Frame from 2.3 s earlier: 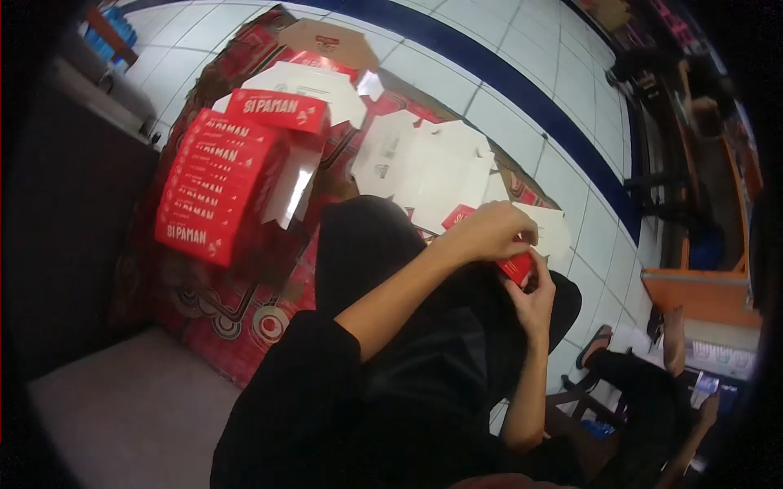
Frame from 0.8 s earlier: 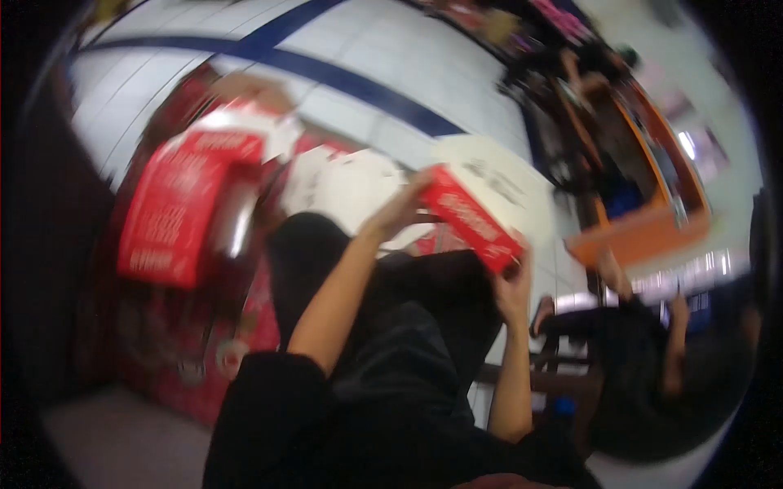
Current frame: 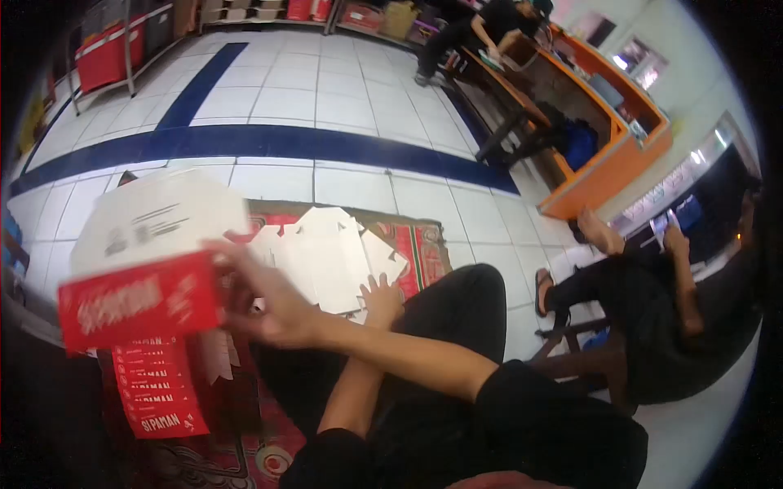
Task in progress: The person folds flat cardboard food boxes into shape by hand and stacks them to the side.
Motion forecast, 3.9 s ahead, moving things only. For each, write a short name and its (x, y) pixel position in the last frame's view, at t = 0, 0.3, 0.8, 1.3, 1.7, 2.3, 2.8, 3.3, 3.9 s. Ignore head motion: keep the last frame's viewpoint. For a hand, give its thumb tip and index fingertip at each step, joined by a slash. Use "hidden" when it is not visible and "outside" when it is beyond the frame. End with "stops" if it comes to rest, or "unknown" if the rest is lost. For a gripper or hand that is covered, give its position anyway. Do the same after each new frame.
red and white cardboard food box: (153, 269) (141, 340) (185, 326) stops
red and white cardboard food box: (312, 263) (312, 263) (312, 263) (323, 261) (353, 252) (369, 264) (375, 252) (382, 236) (368, 255)
left hand: (396, 299)/(394, 283) (381, 301)/(379, 291) (374, 290)/(377, 273) (384, 277)/(383, 273) (400, 241)/(401, 234) (425, 256)/(421, 236) (396, 259)/(390, 247) (393, 256)/(397, 252) (392, 258)/(389, 252)
right hand: (225, 317)/(217, 236) (256, 330)/(228, 263) (468, 267)/(471, 263) (444, 276)/(452, 273) (418, 268)/(420, 242) (408, 270)/(406, 250) (418, 245)/(414, 236) (427, 242)/(421, 236) (413, 263)/(414, 259)

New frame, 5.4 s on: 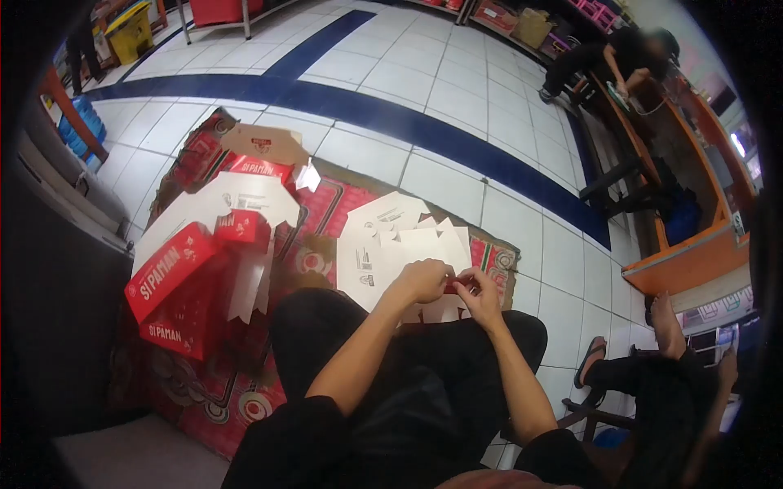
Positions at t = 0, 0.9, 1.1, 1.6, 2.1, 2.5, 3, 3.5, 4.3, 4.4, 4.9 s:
red and white cardboard food box: (407, 263) (440, 237) (430, 240) (421, 251) (413, 257) (414, 252) (429, 231) (450, 227) (488, 234) (498, 243) (477, 232)
left hand: (444, 285)/(446, 280) (470, 252)/(465, 246) (475, 263)/(476, 256) (468, 268)/(469, 258) (462, 264)/(456, 255) (463, 267)/(462, 251) (486, 277)/(484, 261) (661, 457)/(678, 407) (598, 277)/(566, 226) (548, 237)/(505, 192) (471, 293)/(486, 288)
right hand: (455, 286)/(458, 279) (450, 283)/(457, 259) (462, 272)/(460, 264) (461, 281)/(463, 270) (459, 279)/(462, 265) (457, 280)/(464, 266) (470, 272)/(484, 254) (483, 271)/(483, 261) (482, 277)/(502, 261) (476, 283)/(505, 263) (489, 290)/(516, 257)

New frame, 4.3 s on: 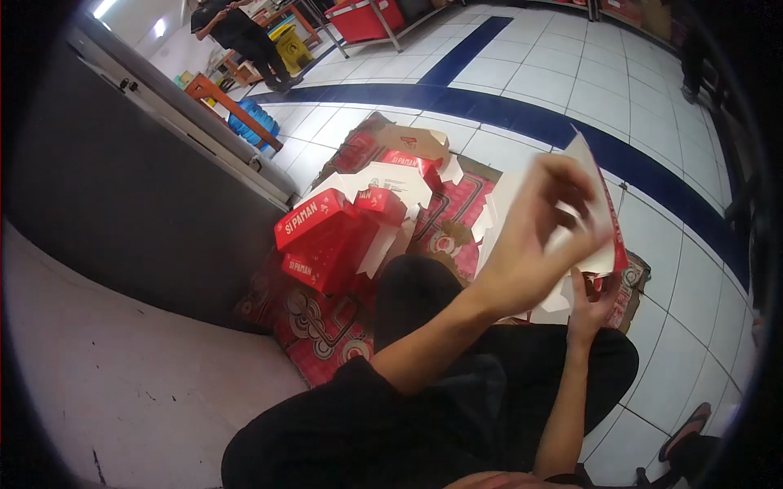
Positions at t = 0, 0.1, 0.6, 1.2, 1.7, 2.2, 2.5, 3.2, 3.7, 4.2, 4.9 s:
red and white cardboard food box: (585, 226) (570, 225) (568, 219) (558, 229) (528, 245) (510, 290) (509, 251) (514, 246) (537, 281) (524, 274) (521, 267)
left hand: (603, 233)/(574, 177) (590, 205)/(551, 160) (551, 283)/(565, 279) (530, 241)/(525, 227) (541, 258)/(534, 244) (537, 306)/(536, 292) (534, 263)/(533, 254) (532, 283)/(533, 260) (511, 298)/(515, 288) (512, 284)/(508, 274) (504, 282)/(503, 273)
right hand: (574, 272)/(600, 259) (564, 275)/(597, 260) (570, 283)/(608, 253) (572, 274)/(580, 260) (562, 277)/(570, 268) (559, 289)/(567, 271) (557, 289)/(557, 273) (550, 286)/(547, 274) (556, 285)/(553, 281) (538, 291)/(536, 276) (528, 287)/(535, 278)

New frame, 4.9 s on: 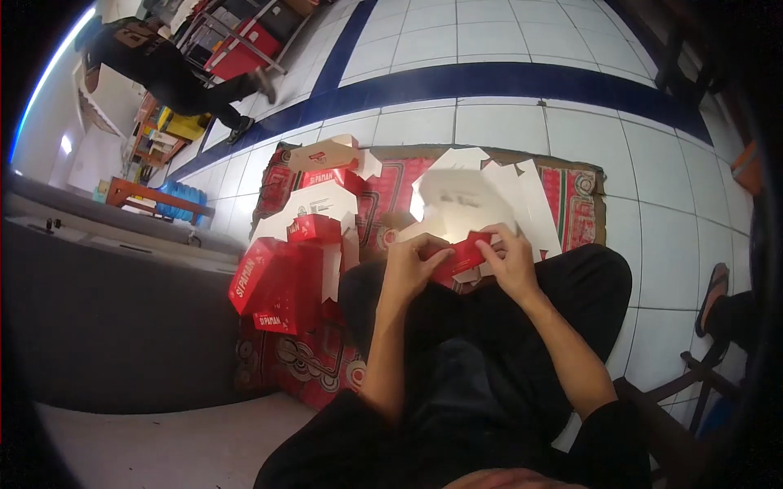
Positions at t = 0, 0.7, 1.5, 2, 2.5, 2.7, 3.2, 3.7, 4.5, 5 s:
red and white cardboard food box: (459, 232) (454, 242) (459, 206) (341, 174) (296, 362) stops
red and white cardboard food box: (520, 205) (520, 205) (520, 205) (520, 205) (520, 205) (522, 208) (532, 194) (533, 185) (546, 186) (518, 184)
left hand: (452, 253)/(447, 245) (458, 247)/(451, 242) (443, 235)/(420, 208) (480, 273)/(477, 246) (490, 267)/(493, 245) (503, 264)/(505, 242) (488, 240)/(485, 232) (470, 230)/(464, 231) (456, 219)/(460, 224) (474, 240)/(469, 239)
right hand: (480, 246)/(483, 233) (476, 254)/(479, 244) (488, 229)/(498, 206) (431, 274)/(419, 225) (458, 272)/(454, 262) (460, 256)/(459, 248) (480, 244)/(480, 237) (515, 203)/(532, 177) (522, 205)/(549, 170) (510, 209)/(531, 179)

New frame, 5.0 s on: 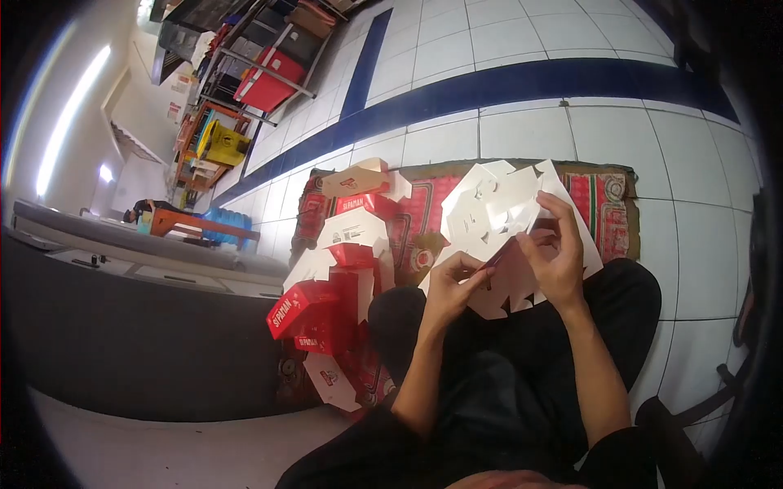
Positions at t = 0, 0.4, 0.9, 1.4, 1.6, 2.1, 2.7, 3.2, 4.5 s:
red and white cardboard food box: (492, 232) (484, 233) (488, 239) (501, 239) (496, 241) (500, 238) (497, 237) (466, 274) (455, 286)
left hand: (489, 268)/(486, 266) (483, 261)/(491, 261) (492, 276)/(491, 270) (489, 276)/(495, 269) (482, 273)/(489, 270) (472, 259)/(476, 255) (447, 249)/(448, 238) (462, 273)/(462, 262) (461, 283)/(467, 274)
right hand: (522, 236)/(541, 201) (515, 243)/(530, 202) (516, 243)/(527, 208) (519, 246)/(525, 211) (517, 246)/(521, 213) (525, 238)/(530, 209) (556, 225)/(562, 193) (524, 244)/(518, 242) (494, 263)/(496, 261)

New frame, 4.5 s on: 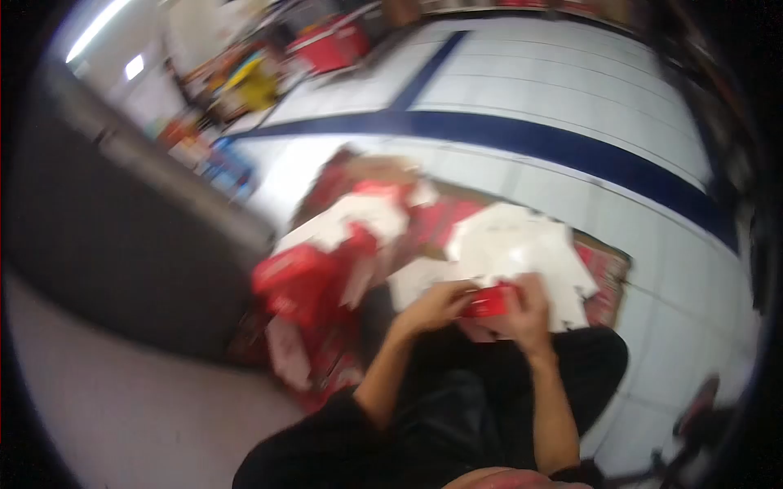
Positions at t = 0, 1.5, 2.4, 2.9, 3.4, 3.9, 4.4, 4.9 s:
red and white cardboard food box: (475, 300) (461, 296) (445, 249) (466, 257) (477, 259) (519, 272) (486, 280) (454, 274)
left hand: (470, 300)/(476, 294) (477, 307)/(490, 300) (485, 291)/(485, 272) (488, 276)/(493, 266) (505, 288)/(510, 268) (509, 312)/(514, 294) (504, 284)/(505, 272) (499, 287)/(503, 276)
right hand: (508, 292)/(511, 291) (496, 313)/(500, 308) (507, 289)/(516, 281) (497, 307)/(500, 296) (507, 298)/(535, 273) (518, 311)/(547, 289) (516, 309)/(526, 298) (509, 297)/(521, 287)

